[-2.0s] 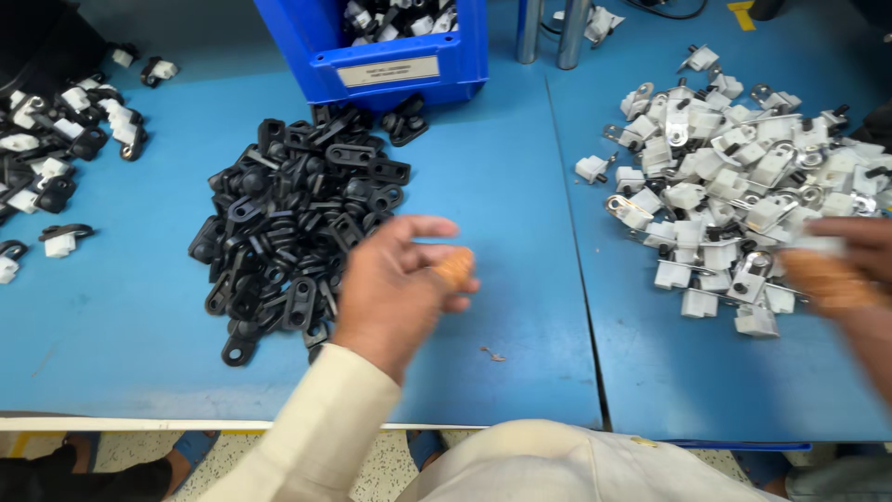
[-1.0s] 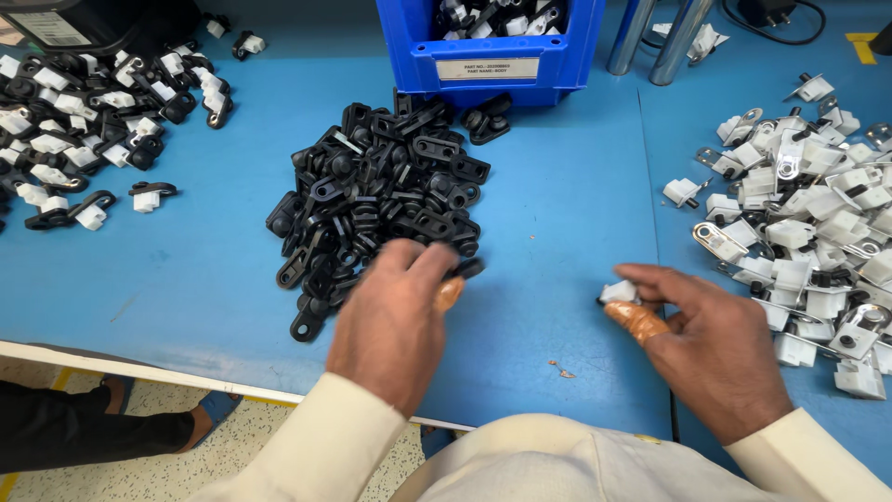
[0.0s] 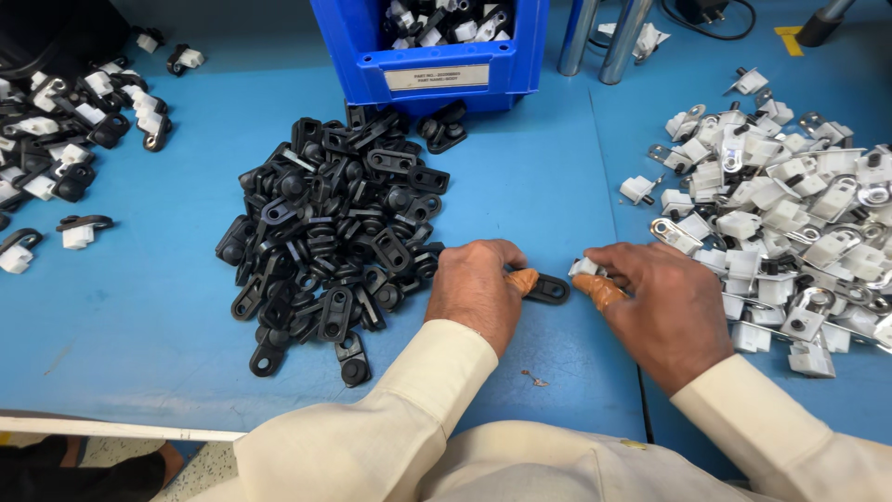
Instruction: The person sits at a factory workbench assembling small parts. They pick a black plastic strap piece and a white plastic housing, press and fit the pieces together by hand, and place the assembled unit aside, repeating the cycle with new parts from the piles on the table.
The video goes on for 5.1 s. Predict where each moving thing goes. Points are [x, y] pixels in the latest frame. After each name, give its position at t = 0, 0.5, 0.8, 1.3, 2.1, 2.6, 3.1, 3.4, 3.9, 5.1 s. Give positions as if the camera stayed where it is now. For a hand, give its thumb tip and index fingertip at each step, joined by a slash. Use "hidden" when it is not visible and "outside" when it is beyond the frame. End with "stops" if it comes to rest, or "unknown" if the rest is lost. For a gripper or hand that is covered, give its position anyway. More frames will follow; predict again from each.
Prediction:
white plastic housing with metal tab: [585, 268] [601, 267] [605, 265] [589, 278] [574, 282] [573, 267] [570, 259] stops
black plastic strap piece: [546, 289] [583, 295] [583, 297] [570, 291] [560, 290] [565, 278] [563, 277] [570, 286] [564, 289] [560, 272]
left hand: [515, 283]/[518, 263] [553, 280]/[547, 274] [547, 302]/[542, 297] [561, 285]/[544, 309] [550, 274]/[550, 291] [541, 291]/[546, 282] [552, 287]/[546, 292] [552, 272]/[551, 290] [534, 284]/[546, 277] [558, 287]/[546, 285]
right hand: [585, 280]/[595, 251] [600, 287]/[603, 263] [602, 289]/[607, 260] [595, 300]/[600, 265] [594, 299]/[579, 267] [571, 280]/[571, 252] [599, 271]/[565, 245] [578, 268]/[563, 249] [577, 271]/[569, 249] [572, 267]/[566, 262]

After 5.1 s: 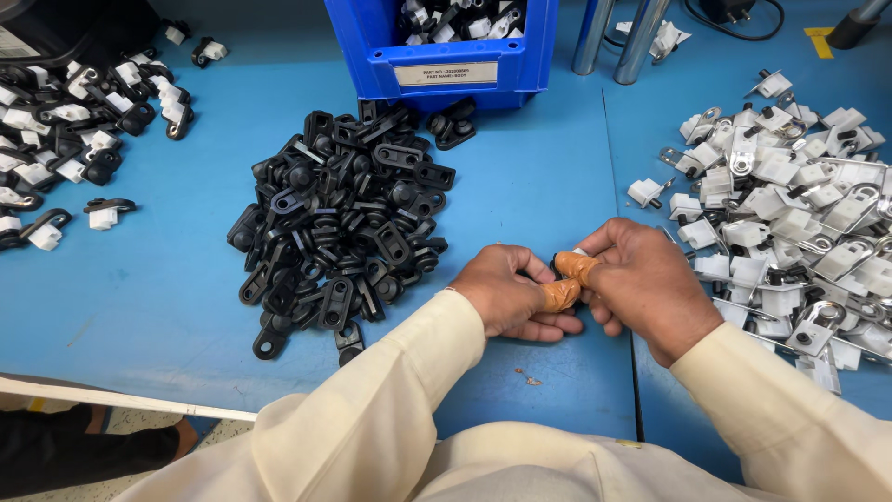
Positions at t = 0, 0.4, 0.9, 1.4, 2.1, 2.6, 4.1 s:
white plastic housing with metal tab: [576, 257] [564, 263] [570, 272] [569, 254] [565, 255] [557, 251] [574, 285]
black plastic strap piece: [566, 273] [565, 275] [573, 280] [569, 264] [563, 260] [556, 256] [568, 281]
left hand: [564, 288]/[552, 285] [564, 295]/[544, 258] [571, 299]/[566, 262] [574, 285]/[569, 241] [569, 279]/[560, 243] [565, 271]/[551, 234] [559, 303]/[564, 276]
right hand: [578, 269]/[573, 263] [591, 257]/[586, 274] [607, 279]/[592, 276] [592, 266]/[582, 279] [596, 267]/[582, 269] [585, 253]/[577, 259] [591, 264]/[591, 267]

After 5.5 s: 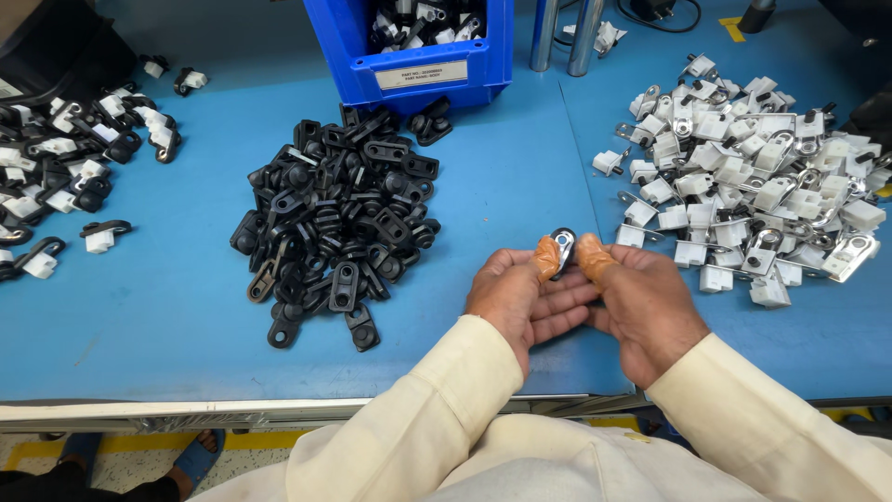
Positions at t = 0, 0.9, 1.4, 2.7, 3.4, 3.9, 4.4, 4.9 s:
white plastic housing with metal tab: [606, 163] [606, 163] [606, 163] [606, 163] [606, 163] [606, 163] [610, 153] [613, 146]
black plastic strap piece: hidden hidden hidden hidden hidden [458, 195] [503, 244] [521, 254]
left hand: [545, 262]/[549, 258] [557, 251]/[556, 247] [552, 257]/[546, 257] [547, 267]/[544, 239] [508, 300]/[506, 303] [401, 226]/[409, 234] [488, 241]/[479, 232] [510, 253]/[498, 243]
right hand: [585, 253]/[572, 265] [594, 246]/[582, 254] [591, 240]/[578, 244] [593, 247]/[581, 246] [500, 136]/[494, 131] [452, 215]/[443, 188] [618, 166]/[603, 146] [599, 174]/[606, 142]

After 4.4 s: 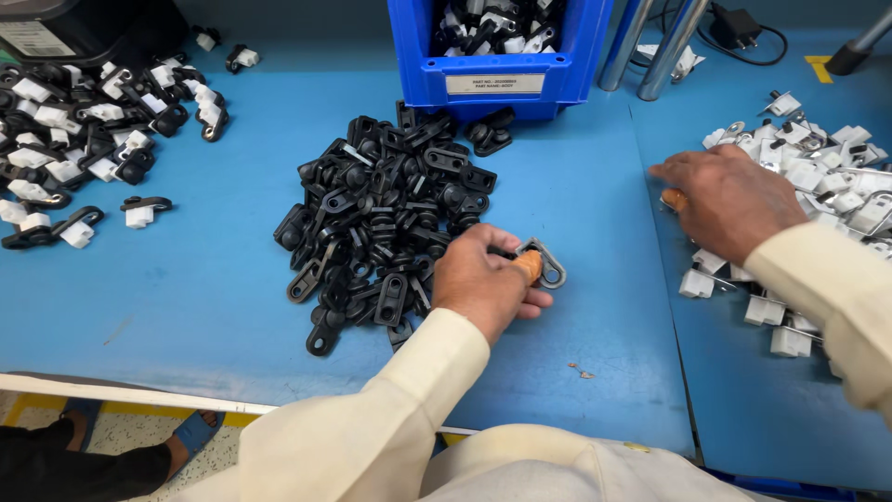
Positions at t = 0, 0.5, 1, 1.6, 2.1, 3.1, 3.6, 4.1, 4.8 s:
white plastic housing with metal tab: [674, 186] [671, 176] [606, 229] [623, 257] [603, 260] [591, 269] [594, 263] stops
black plastic strap piece: [544, 265] [562, 277] [570, 283] [603, 281] [593, 289] [573, 283] [578, 273] [580, 274] [592, 290]
left hand: [529, 260]/[519, 248] [551, 275]/[539, 263] [555, 277]/[542, 271] [588, 272]/[573, 272] [572, 282]/[561, 296] [549, 275]/[566, 280] [574, 291]/[571, 297] [573, 288]/[570, 292] [585, 286]/[577, 296]
right hand: [671, 196]/[657, 173] [651, 203]/[662, 170] [616, 236]/[608, 207] [616, 271]/[622, 245] [605, 279]/[605, 245] [594, 287]/[587, 255] [617, 276]/[595, 247] stops

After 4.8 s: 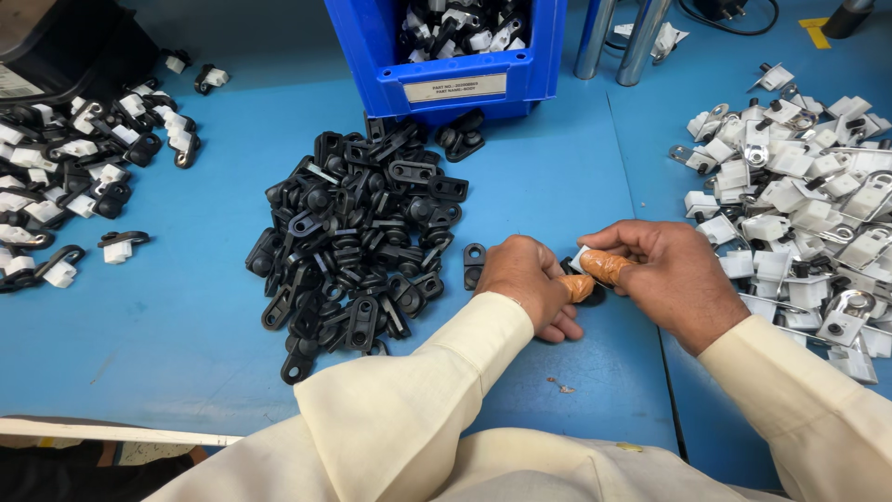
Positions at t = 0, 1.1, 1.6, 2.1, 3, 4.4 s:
black plastic strap piece: [585, 287] [578, 281] [581, 287] [579, 276] [573, 254] [589, 251]
left hand: [577, 284]/[569, 295] [580, 278]/[571, 292] [580, 281]/[573, 292] [574, 277]/[567, 281] [589, 269]/[570, 245] [583, 252]/[585, 241]
right hand: [606, 270]/[584, 247] [583, 259]/[588, 269] [581, 257]/[594, 268] [595, 256]/[592, 274] [614, 275]/[607, 252] [636, 242]/[616, 257]

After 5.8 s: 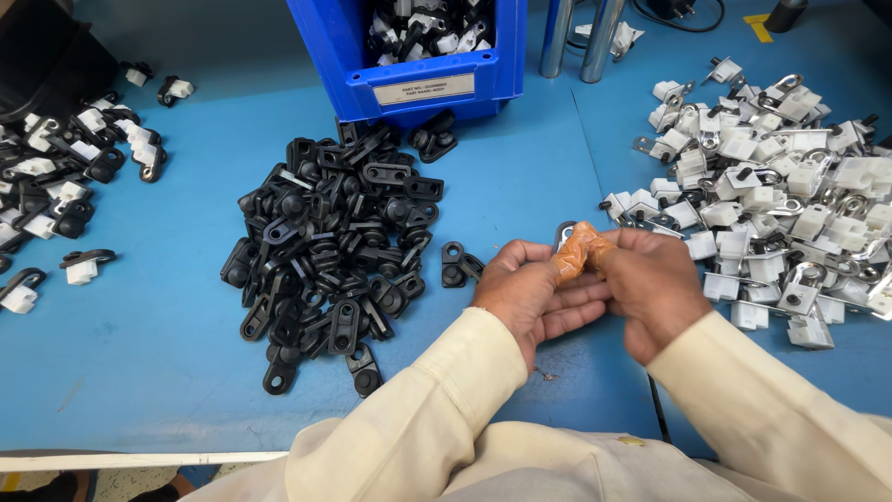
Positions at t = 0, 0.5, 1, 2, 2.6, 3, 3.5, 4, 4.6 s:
black plastic strap piece: [472, 265] [472, 265] [487, 262] [518, 256] [553, 261] [573, 288] [555, 265] [567, 268] [581, 271]
white plastic housing with metal tab: [617, 205] [617, 205] [617, 205] [617, 205] [621, 198] [621, 198] [606, 207] [597, 237] [599, 253]
left hand: [564, 257]/[564, 255] [562, 242]/[563, 249] [561, 260]/[546, 237] [493, 262]/[488, 219] [555, 286]/[539, 262] [556, 269]/[548, 240] [555, 275]/[548, 260] [557, 283]/[542, 275] [568, 252]/[551, 260]
right hand: [592, 244]/[582, 247] [595, 233]/[577, 236] [601, 232]/[587, 222] [536, 262]/[523, 246] [630, 203]/[637, 183] [626, 213]/[629, 188] [601, 221]/[606, 176] [595, 248]/[606, 216] [606, 272]/[607, 240]

